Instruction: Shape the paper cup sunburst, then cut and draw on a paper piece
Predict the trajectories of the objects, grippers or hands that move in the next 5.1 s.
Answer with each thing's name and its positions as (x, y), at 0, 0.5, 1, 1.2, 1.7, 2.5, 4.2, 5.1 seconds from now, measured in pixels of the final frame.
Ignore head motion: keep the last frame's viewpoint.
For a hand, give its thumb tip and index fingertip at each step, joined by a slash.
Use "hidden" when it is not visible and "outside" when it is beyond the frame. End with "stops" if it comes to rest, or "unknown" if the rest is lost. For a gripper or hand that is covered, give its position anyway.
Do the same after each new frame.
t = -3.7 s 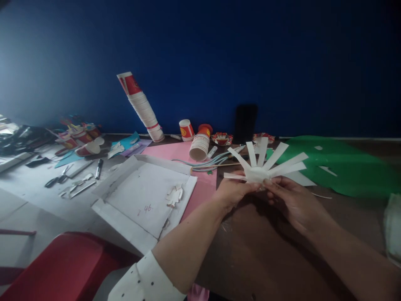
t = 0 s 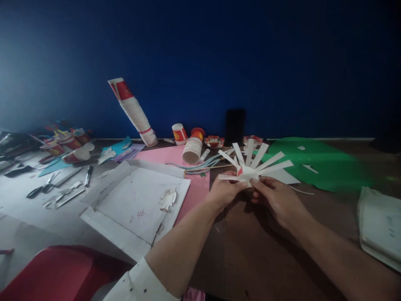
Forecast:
left hand: (251, 184)/(244, 178) (258, 183)/(250, 181) (250, 185)/(245, 180) (250, 184)/(245, 179) (250, 183)/(245, 177) (247, 185)/(245, 180) (248, 179)/(242, 177) (244, 169)/(239, 168)
right hand: (246, 179)/(251, 183) (245, 183)/(250, 189) (243, 186)/(247, 189) (243, 184)/(248, 189) (249, 178)/(256, 184) (245, 181)/(249, 188) (248, 180)/(252, 190) (249, 175)/(255, 181)

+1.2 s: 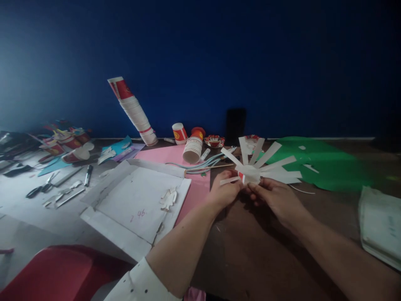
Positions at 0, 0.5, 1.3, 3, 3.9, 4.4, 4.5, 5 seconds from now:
left hand: (252, 184)/(246, 179) (251, 183)/(247, 177) (248, 185)/(246, 179) (249, 178)/(243, 176) (245, 168)/(240, 168) (244, 167)/(240, 167) (244, 167)/(239, 167) (248, 169)/(241, 165)
right hand: (244, 184)/(249, 188) (250, 178)/(258, 183) (247, 180)/(250, 187) (249, 179)/(253, 190) (251, 175)/(256, 181) (254, 176)/(259, 179) (253, 176)/(259, 179) (256, 176)/(259, 183)

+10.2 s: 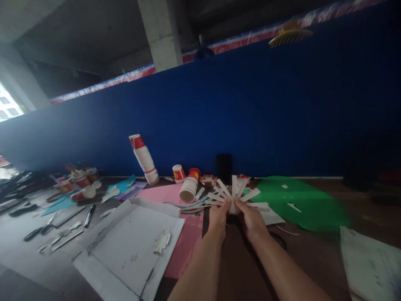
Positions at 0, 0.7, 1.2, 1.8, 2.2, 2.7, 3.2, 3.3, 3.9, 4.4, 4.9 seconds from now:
white paper cup sunburst: (234, 201) (235, 202) (233, 203) (229, 198) (230, 198) (233, 198) (238, 194) (234, 195) (230, 199) (228, 197) (231, 198)
right hand: (234, 198)/(233, 197) (234, 197)/(231, 195) (232, 198)/(232, 198) (234, 199)/(232, 198) (234, 199)/(234, 200) (235, 198)/(236, 199) (239, 198)/(241, 197) (235, 200)/(237, 198) (232, 201)/(233, 199) (230, 199)/(232, 201) (236, 198)/(234, 196)

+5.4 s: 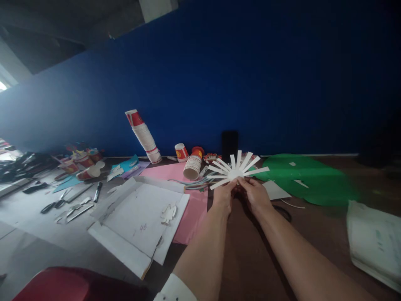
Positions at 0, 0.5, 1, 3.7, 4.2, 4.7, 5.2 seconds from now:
white paper cup sunburst: (236, 175) (235, 175) (237, 176) (231, 184) stops
plain white paper piece: (275, 191) (275, 191) (275, 191) (265, 189) (277, 180) (266, 184) (246, 226)
left hand: (238, 179)/(234, 177) (239, 179)/(232, 177) (239, 178)/(234, 177) (242, 244)/(246, 239) (240, 248)/(249, 248) (240, 248)/(248, 245) (235, 231)/(237, 242)
right hand: (240, 174)/(238, 173) (238, 176)/(239, 177) (239, 174)/(240, 176) (274, 190)/(279, 194) (286, 183)/(288, 190) (269, 196)/(271, 198) (259, 239)/(258, 235)

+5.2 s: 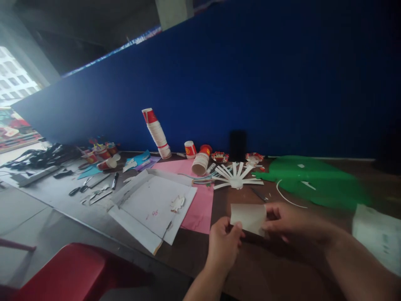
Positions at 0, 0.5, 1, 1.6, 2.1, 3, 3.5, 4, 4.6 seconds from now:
plain white paper piece: (249, 218) (250, 221) (252, 225) (252, 227) (251, 231) (244, 231) (244, 231) (248, 230) (253, 229)
small jagged white paper cutout: (177, 203) (177, 203) (177, 203) (177, 203) (177, 203) (179, 200) (176, 198) (246, 226) (248, 229)
left hand: (238, 223)/(239, 232) (235, 221)/(237, 226) (235, 225)/(238, 227) (238, 230)/(236, 221) (237, 231)/(232, 215) (177, 198)/(173, 196) (175, 192)/(175, 196) (239, 221)/(240, 223) (241, 225)/(239, 227)
right hand: (260, 229)/(259, 227) (266, 229)/(272, 229) (265, 225)/(264, 223) (260, 237)/(264, 230) (252, 231)/(246, 222) (255, 247)/(235, 217) (254, 246)/(235, 212) (251, 244)/(234, 205) (252, 209)/(257, 211)

